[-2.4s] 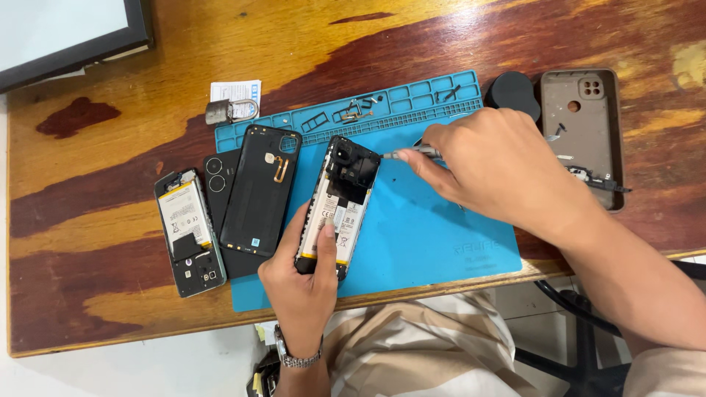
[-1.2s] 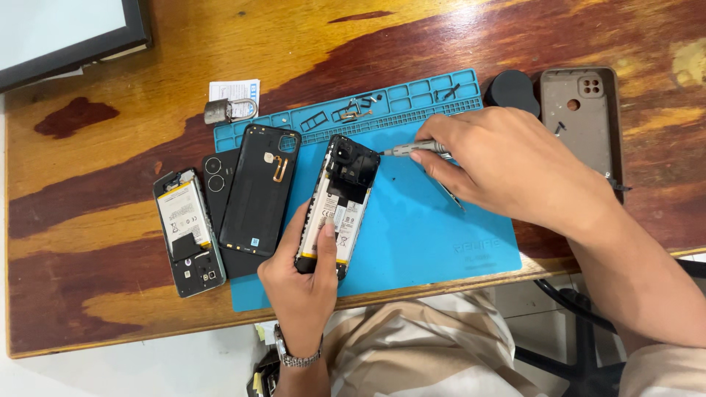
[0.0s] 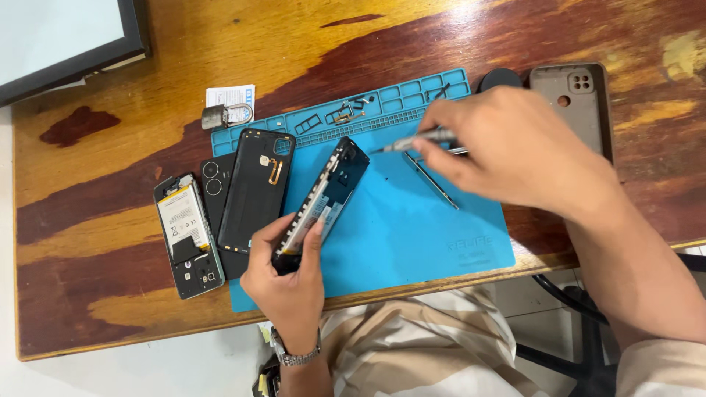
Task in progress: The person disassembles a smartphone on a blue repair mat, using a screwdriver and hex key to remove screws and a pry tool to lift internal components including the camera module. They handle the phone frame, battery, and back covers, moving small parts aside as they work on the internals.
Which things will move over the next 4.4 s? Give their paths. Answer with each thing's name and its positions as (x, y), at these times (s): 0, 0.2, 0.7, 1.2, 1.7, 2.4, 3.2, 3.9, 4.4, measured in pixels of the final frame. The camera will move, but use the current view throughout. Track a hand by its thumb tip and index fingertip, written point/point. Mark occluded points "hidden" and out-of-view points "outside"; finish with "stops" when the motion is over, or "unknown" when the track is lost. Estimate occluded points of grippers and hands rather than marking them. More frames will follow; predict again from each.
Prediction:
opened black smartphone with exposed white battery: (321, 206) (318, 204) (320, 204) (322, 204) (322, 204) (322, 206) (344, 219) (292, 214) (297, 216)
silver precision screwdriver: (425, 139) (414, 151) (412, 146) (412, 147) (410, 164) (408, 169) (435, 200) (431, 189) (491, 129)
left hand: (316, 222)/(292, 217) (314, 221)/(290, 218) (317, 222)/(291, 218) (319, 222)/(292, 216) (318, 221)/(292, 217) (321, 226)/(294, 218) (343, 250)/(345, 231) (282, 230)/(261, 216) (289, 231)/(266, 219)
right hand: (420, 147)/(434, 134) (409, 162)/(422, 147) (412, 151)/(424, 144) (412, 153)/(427, 146) (415, 177)/(433, 166) (412, 173)/(425, 154) (433, 212)/(439, 190) (433, 203)/(442, 182) (502, 157)/(480, 135)

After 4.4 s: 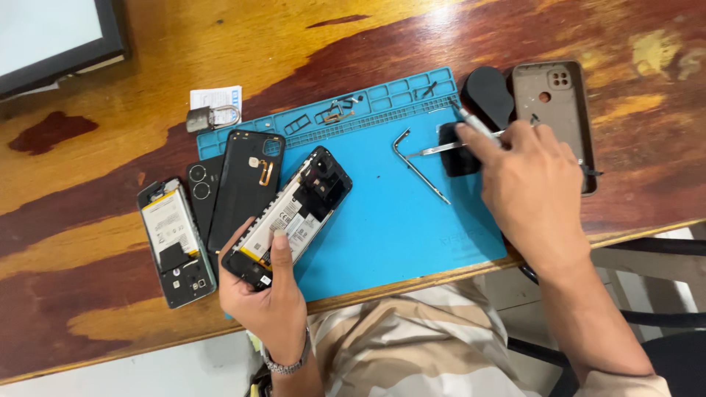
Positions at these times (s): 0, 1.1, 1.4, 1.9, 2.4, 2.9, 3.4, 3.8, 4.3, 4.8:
silver precision screwdriver: (478, 126) (504, 155) (504, 155) (504, 155) (504, 155) (504, 155) (504, 155) (504, 155) (504, 155) (455, 187)
thin metal pry tool: (458, 144) (426, 175) (411, 192) (407, 191) (399, 197) (394, 143) (376, 131) (390, 146) (541, 159) (488, 216)
left hand: (281, 234)/(256, 223) (289, 237)/(265, 222) (287, 236)/(264, 221) (287, 236)/(262, 222) (284, 234)/(260, 221) (280, 233)/(259, 223) (294, 241)/(269, 230) (289, 238)/(262, 227) (291, 242)/(267, 233) (290, 243)/(266, 232)
right hand: (488, 153)/(466, 133) (412, 186)/(414, 169) (399, 203)/(402, 194) (398, 202)/(401, 195) (402, 206)/(411, 204) (403, 143)/(412, 134) (376, 135)/(379, 123) (387, 153)/(391, 141) (504, 172)/(550, 173) (473, 211)/(485, 181)

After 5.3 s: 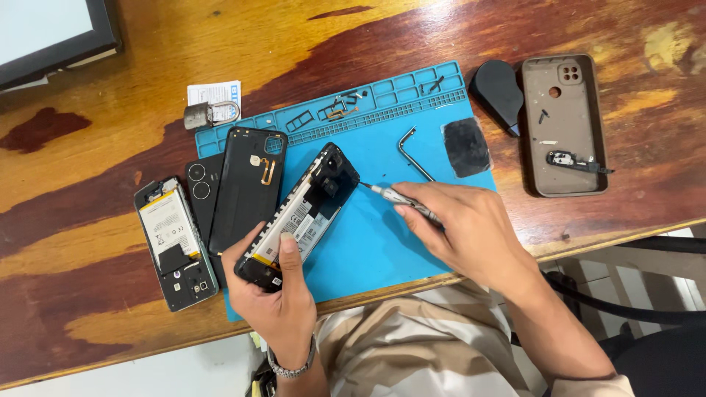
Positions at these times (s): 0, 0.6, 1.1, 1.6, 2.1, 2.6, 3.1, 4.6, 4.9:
opened black smartphone with exposed white battery: (298, 217) (299, 217) (299, 216) (303, 218) (340, 223) (284, 220) (289, 222) (293, 217) (294, 217)
silver precision screwdriver: (402, 201) (402, 197) (402, 195) (436, 191) (451, 166) (461, 140) (464, 143) (457, 155) (457, 155)
thin metal pry tool: hidden hidden hidden hidden hidden (468, 157) hidden (470, 161) (410, 172)
left hand: (287, 239)/(262, 228) (291, 242)/(269, 232) (291, 240)/(269, 230) (298, 243)/(279, 235) (330, 260)/(336, 246) (261, 250)/(241, 239) (263, 254)/(243, 242) (272, 245)/(255, 236) (272, 245)/(255, 235)
right hand: (400, 213)/(399, 189) (397, 199)/(404, 193) (407, 205)/(418, 165) (435, 203)/(448, 179) (431, 170)/(436, 151) (464, 155)/(470, 138) (459, 151)/(477, 135) (440, 163)/(447, 154) (409, 179)/(395, 161)

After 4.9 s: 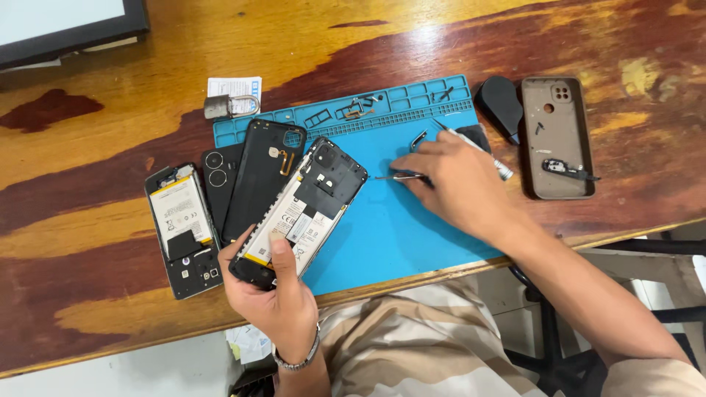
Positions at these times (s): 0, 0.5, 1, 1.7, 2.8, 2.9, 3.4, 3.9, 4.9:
opened black smartphone with exposed white battery: (299, 214) (294, 218) (291, 220) (297, 218) (301, 223) (302, 223) (296, 222) (301, 218) (352, 230)
thin metal pry tool: (410, 178) (374, 180) (541, 160) (473, 210) (427, 226) (474, 213) (414, 226) (407, 212) (392, 180)
small black and silver speaker module: (568, 170) (568, 170) (513, 179) (446, 190) (419, 184) (467, 169) (395, 180) (557, 153) (560, 154)
left hand: (277, 240)/(258, 231) (272, 241)/(253, 236) (267, 244)/(246, 238) (276, 245)/(256, 236) (279, 247)/(259, 238) (279, 248)/(259, 239) (274, 245)/(254, 236) (276, 245)/(244, 236) (335, 254)/(311, 225)
right hand: (410, 184)/(397, 166) (380, 185)/(372, 175) (529, 167)/(531, 147) (464, 207)/(474, 196) (447, 221)/(434, 206) (478, 202)/(476, 191) (427, 214)/(415, 199) (567, 167)/(587, 152) (385, 217)/(393, 161)

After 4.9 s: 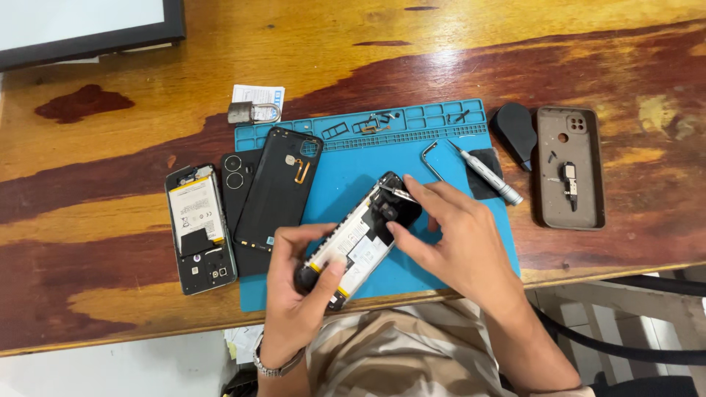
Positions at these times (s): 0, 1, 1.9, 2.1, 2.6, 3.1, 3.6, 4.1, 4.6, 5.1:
thin metal pry tool: (402, 194) (438, 222) (418, 206) (437, 214) (436, 235) (442, 238) (440, 237) (439, 237) (432, 238) (451, 216)
left hand: (340, 262)/(319, 232) (397, 285)/(371, 244) (402, 279)/(384, 231) (402, 280)/(382, 232) (399, 280)/(381, 232) (397, 277)/(379, 232) (394, 273)/(382, 227) (397, 271)/(376, 212) (372, 219)/(365, 196) (359, 220)/(355, 212)
right hand: (392, 230)/(404, 176) (398, 236)/(398, 217) (414, 218)/(412, 195) (435, 231)/(431, 201) (433, 249)/(420, 225) (430, 246)/(419, 222) (427, 243)/(420, 221) (425, 242)/(417, 220) (417, 244)/(405, 222) (433, 225)/(427, 206)

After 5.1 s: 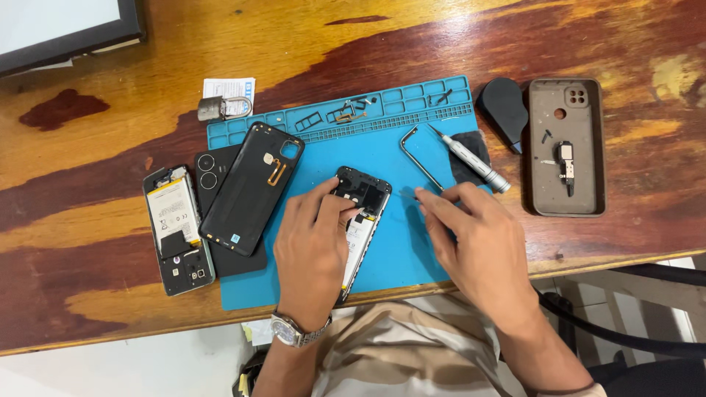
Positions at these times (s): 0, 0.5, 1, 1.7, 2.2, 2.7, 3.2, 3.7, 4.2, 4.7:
opened black smartphone with exposed white battery: (347, 233) (348, 232) (349, 232) (360, 230) (377, 211) (382, 273) (378, 258) (375, 256) (380, 253) (384, 255)
thin metal pry tool: (443, 204) (436, 211) (420, 203) (481, 132) (429, 146) (427, 150) (445, 286) (410, 294) (383, 277) (372, 322)
left hand: (348, 211)/(343, 204) (351, 212)/(346, 205) (382, 228)/(368, 195) (392, 242)/(342, 189) (393, 252)/(340, 178) (312, 214)/(386, 194) (300, 264)/(332, 232) (299, 264)/(334, 231) (300, 255)/(335, 230) (306, 250)/(335, 228)
right hand: (425, 214)/(418, 194) (417, 221)/(406, 199) (423, 214)/(419, 191) (484, 153)/(498, 109) (406, 173)/(400, 165) (415, 156)/(398, 161) (425, 291)/(432, 274) (394, 294)/(399, 278) (365, 282)/(366, 271) (383, 327)/(362, 291)

